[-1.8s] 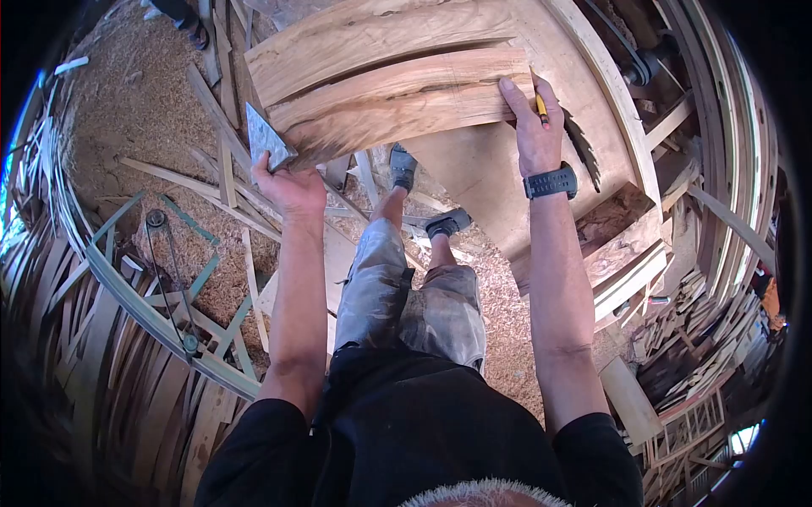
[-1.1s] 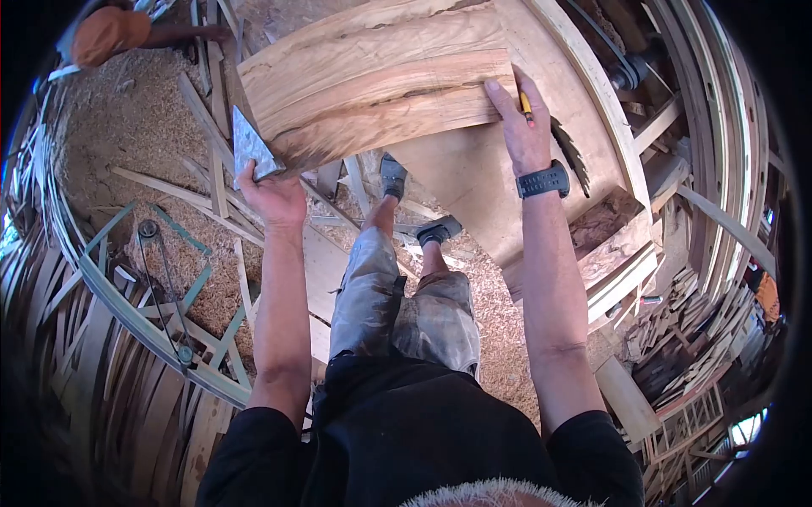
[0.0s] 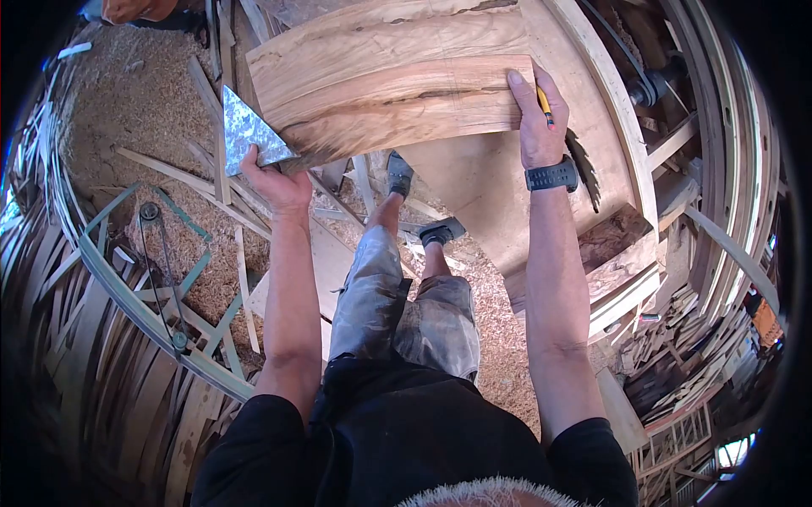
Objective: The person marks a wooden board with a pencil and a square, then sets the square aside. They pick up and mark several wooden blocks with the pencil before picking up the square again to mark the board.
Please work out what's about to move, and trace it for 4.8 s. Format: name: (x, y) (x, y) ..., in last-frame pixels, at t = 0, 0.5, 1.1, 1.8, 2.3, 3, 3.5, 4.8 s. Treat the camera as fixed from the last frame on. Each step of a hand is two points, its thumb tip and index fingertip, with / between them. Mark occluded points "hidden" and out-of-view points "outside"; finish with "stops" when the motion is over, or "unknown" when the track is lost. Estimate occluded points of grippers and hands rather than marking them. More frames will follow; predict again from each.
metal triangle square: (247, 135) (248, 135) (248, 134) (241, 136) (245, 133) (244, 132) (229, 123) (471, 27)
yellow pencil: (543, 100) (545, 98) (540, 89) (546, 89) (547, 91) (546, 91) (594, 146) (570, 161)
right hand: (514, 72)/(520, 55) (516, 70)/(522, 53) (511, 70)/(523, 52) (515, 71)/(527, 58) (514, 71)/(525, 56) (512, 71)/(526, 55) (579, 122)/(582, 100) (553, 140)/(567, 120)

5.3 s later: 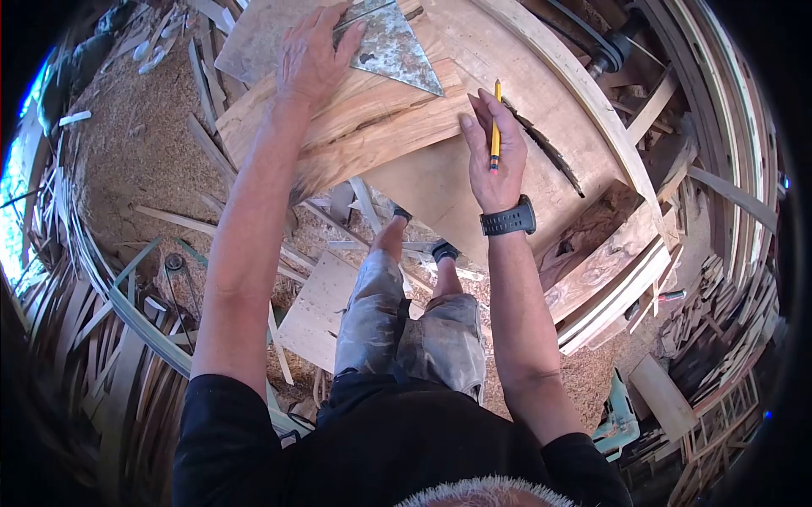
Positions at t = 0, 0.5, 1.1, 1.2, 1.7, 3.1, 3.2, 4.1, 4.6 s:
metal triangle square: (393, 48) (393, 46) (394, 46) (392, 47) (394, 48) (392, 47) (391, 48) (388, 48) (309, 89)
yellow pencil: (496, 124) (495, 125) (495, 126) (499, 124) (518, 115) (498, 33) (472, 25) (496, 92) (496, 112)
left hand: (365, 21)/(352, 1) (366, 19)/outside (364, 21)/(352, 0) (367, 24)/(350, 3) (365, 25)/(346, 5) (366, 24)/(346, 5) (366, 25)/(345, 5) (360, 24)/(341, 7) (283, 66)/(268, 53)

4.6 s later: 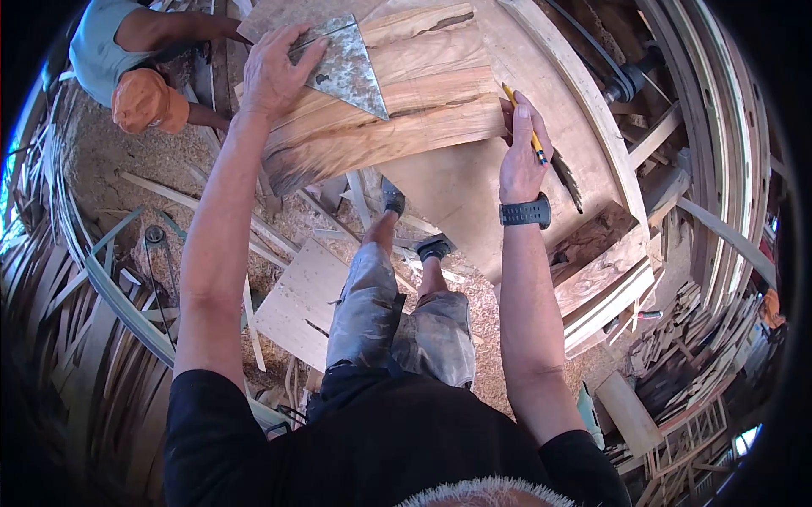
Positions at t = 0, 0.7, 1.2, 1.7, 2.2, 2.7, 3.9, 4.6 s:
metal triangle square: (344, 68) (378, 60) (379, 62) (379, 61) (379, 60) (378, 59) outside outside
yellow pencil: (525, 124) (537, 149) (540, 154) (549, 146) (523, 113) (485, 72) (506, 96) (499, 101)
left hand: (324, 40)/(309, 24) (358, 29)/(347, 12) (358, 29)/(342, 15) (359, 28)/(343, 12) (358, 31)/(342, 15) (361, 27)/(344, 9) outside (360, 35)/(352, 33)
right hand: (527, 104)/(515, 89) (541, 128)/(529, 113) (544, 133)/(532, 118) (553, 125)/(543, 112) unknown

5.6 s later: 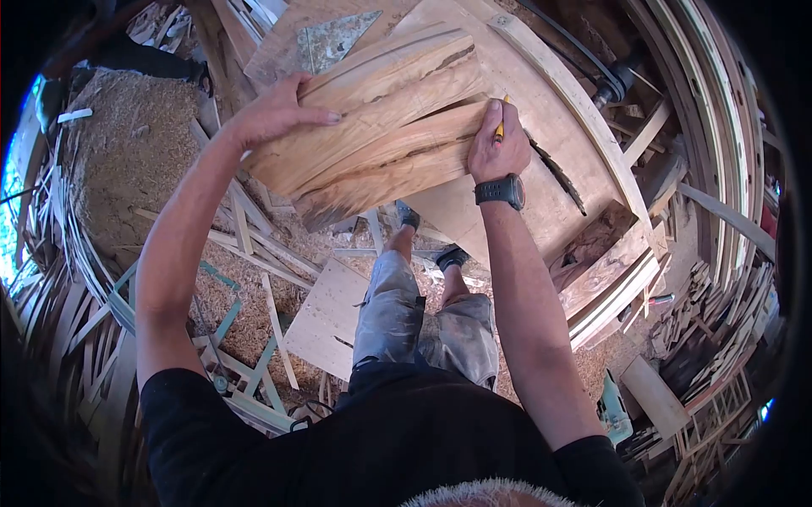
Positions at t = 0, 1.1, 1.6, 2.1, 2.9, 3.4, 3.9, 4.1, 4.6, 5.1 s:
yellow pencil: (501, 123) (500, 122) (500, 123) (501, 122) (500, 123) (497, 125) (493, 115) (555, 187) (612, 288) (615, 292)
pale wooden board with bark seam: (362, 108) (301, 19) (292, 12) (290, 12) outside (316, 5) (323, 4) (322, 1) (333, 9) (420, 60)
knotty reddish wooden block: (599, 253) (599, 253) (599, 253) (599, 253) (599, 253) (599, 253) (599, 253) (599, 253) (593, 277) (588, 274)
left hand: (338, 114)/(316, 80) (289, 32)/(264, 35) (278, 23)/(261, 28) (272, 22)/(264, 28) (289, 20)/outside (312, 25)/outside (313, 30)/outside (298, 27)/outside (301, 13)/outside (539, 318)/(540, 267)
right hand: (494, 99)/(493, 105) (496, 101)/(493, 103) (495, 98)/(493, 101) (497, 99)/(491, 103) (495, 98)/(490, 101) (493, 99)/(492, 104) (499, 103)/(497, 110) (555, 174)/(555, 162) (589, 258)/(631, 274) (591, 266)/(624, 274)

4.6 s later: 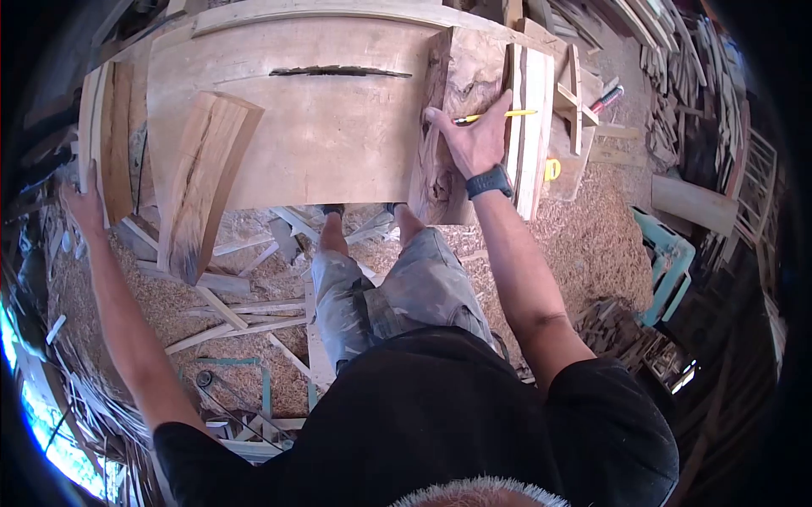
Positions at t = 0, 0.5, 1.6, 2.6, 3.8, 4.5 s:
yellow pencil: (497, 117) (508, 119) (352, 133) (317, 107) (270, 93) (269, 95)
pale wooden board with bark seam: (105, 139) (103, 211) stops
knotty reddish wooden block: (462, 124) (457, 125) (291, 225) (272, 208) (234, 204) (233, 206)
left hand: (94, 161)/(63, 173) (436, 211)/(396, 162) (275, 286)/(257, 240) (226, 284)/(223, 266) (186, 272)/(189, 259) (186, 275)/(186, 263)
right hand: (433, 109)/(510, 85) (447, 116)/(506, 93) (308, 160)/(319, 124) (281, 146)/(291, 120) (250, 134)/(249, 98) (251, 131)/(249, 100)

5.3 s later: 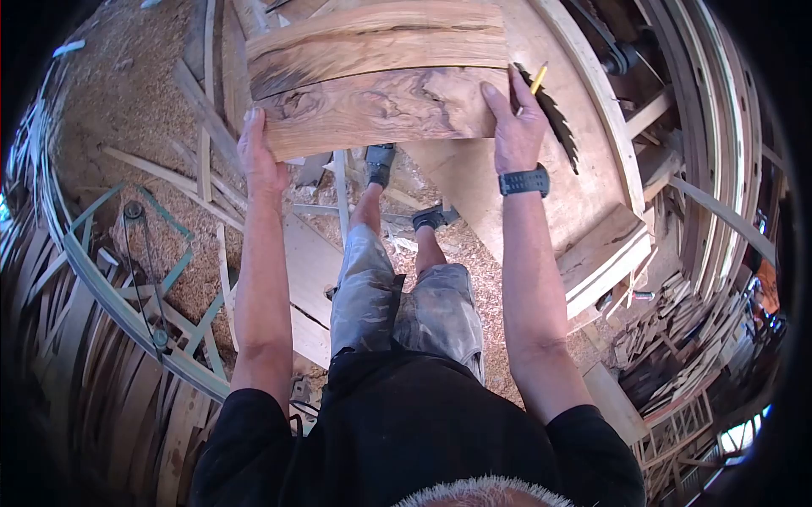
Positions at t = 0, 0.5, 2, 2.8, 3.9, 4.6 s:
yellow pencil: (535, 85) (539, 80) (478, 89) (448, 73) outside hidden
knotty reddish wooden block: (383, 108) (383, 105) (363, 113) (389, 104) (370, 111) (370, 111)
left hand: (259, 109)/(269, 102) (260, 106)/(257, 96) (263, 105)/(256, 91) (252, 13)/(254, 5) (284, 9)/(268, 5) outside/(266, 6)
right hand: (488, 81)/(508, 63) (487, 79)/(504, 64) (412, 124)/(452, 63) (399, 104)/(442, 55) outside outside

